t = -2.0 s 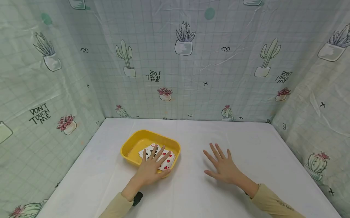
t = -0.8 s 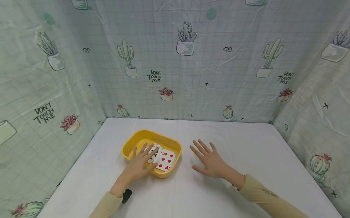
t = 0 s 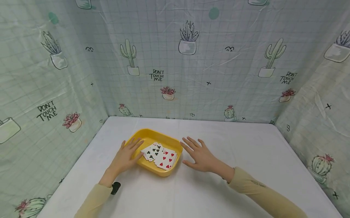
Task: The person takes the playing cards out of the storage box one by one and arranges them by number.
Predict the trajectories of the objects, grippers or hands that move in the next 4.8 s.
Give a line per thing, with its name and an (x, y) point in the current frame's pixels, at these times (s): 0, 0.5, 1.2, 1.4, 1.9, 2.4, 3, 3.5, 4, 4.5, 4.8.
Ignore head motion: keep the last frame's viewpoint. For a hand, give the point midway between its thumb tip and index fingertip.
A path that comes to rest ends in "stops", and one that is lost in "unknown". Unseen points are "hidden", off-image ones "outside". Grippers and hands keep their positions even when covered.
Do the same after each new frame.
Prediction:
right hand: (180, 153) (173, 151) (164, 153) (162, 154) (159, 157) (159, 159) (159, 160) (159, 161) (158, 160) (157, 159) (157, 157)

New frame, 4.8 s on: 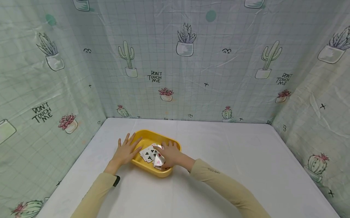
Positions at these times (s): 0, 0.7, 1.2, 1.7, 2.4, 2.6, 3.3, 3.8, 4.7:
six of hearts playing card: (161, 157) (165, 153) (174, 150) (183, 149) (193, 146) (194, 146) (194, 146) (192, 146) (191, 144)
right hand: (155, 158) (160, 152) (169, 151) (179, 149) (190, 146) (191, 146) (192, 145) (189, 146) (188, 144)

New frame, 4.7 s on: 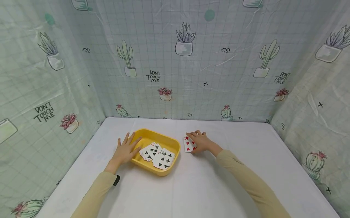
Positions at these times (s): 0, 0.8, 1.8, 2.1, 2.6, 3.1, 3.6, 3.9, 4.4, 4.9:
right hand: (187, 144) (187, 142) (186, 139) (185, 139) (179, 139) (170, 145) (162, 152) (160, 155) (158, 157) (157, 158)

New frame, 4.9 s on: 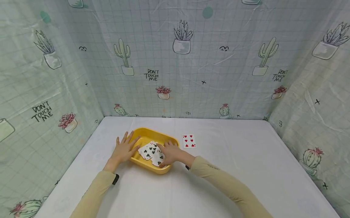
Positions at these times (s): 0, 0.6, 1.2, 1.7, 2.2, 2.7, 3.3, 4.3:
six of clubs playing card: (164, 159) (164, 159) (163, 158) (163, 157) (161, 157) (161, 152) (163, 150) (175, 147)
right hand: (156, 155) (157, 156) (156, 157) (156, 156) (157, 154) (158, 151) (160, 150) (171, 147)

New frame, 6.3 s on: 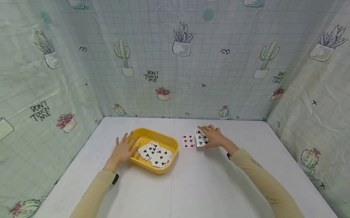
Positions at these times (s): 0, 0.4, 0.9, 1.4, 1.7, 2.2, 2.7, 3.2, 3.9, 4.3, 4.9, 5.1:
right hand: (200, 137) (202, 137) (202, 139) (202, 141) (202, 141) (202, 141) (201, 140) (195, 138) (183, 142) (176, 146) (168, 149) (165, 150)

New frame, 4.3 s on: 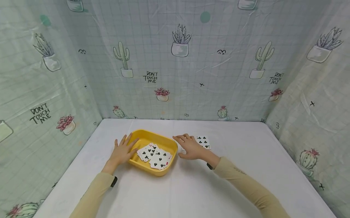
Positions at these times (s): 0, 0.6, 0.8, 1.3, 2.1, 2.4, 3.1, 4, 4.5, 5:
right hand: (174, 146) (166, 149) (163, 150) (158, 151) (154, 158) (155, 158) (155, 159) (153, 158) (153, 157) (154, 154)

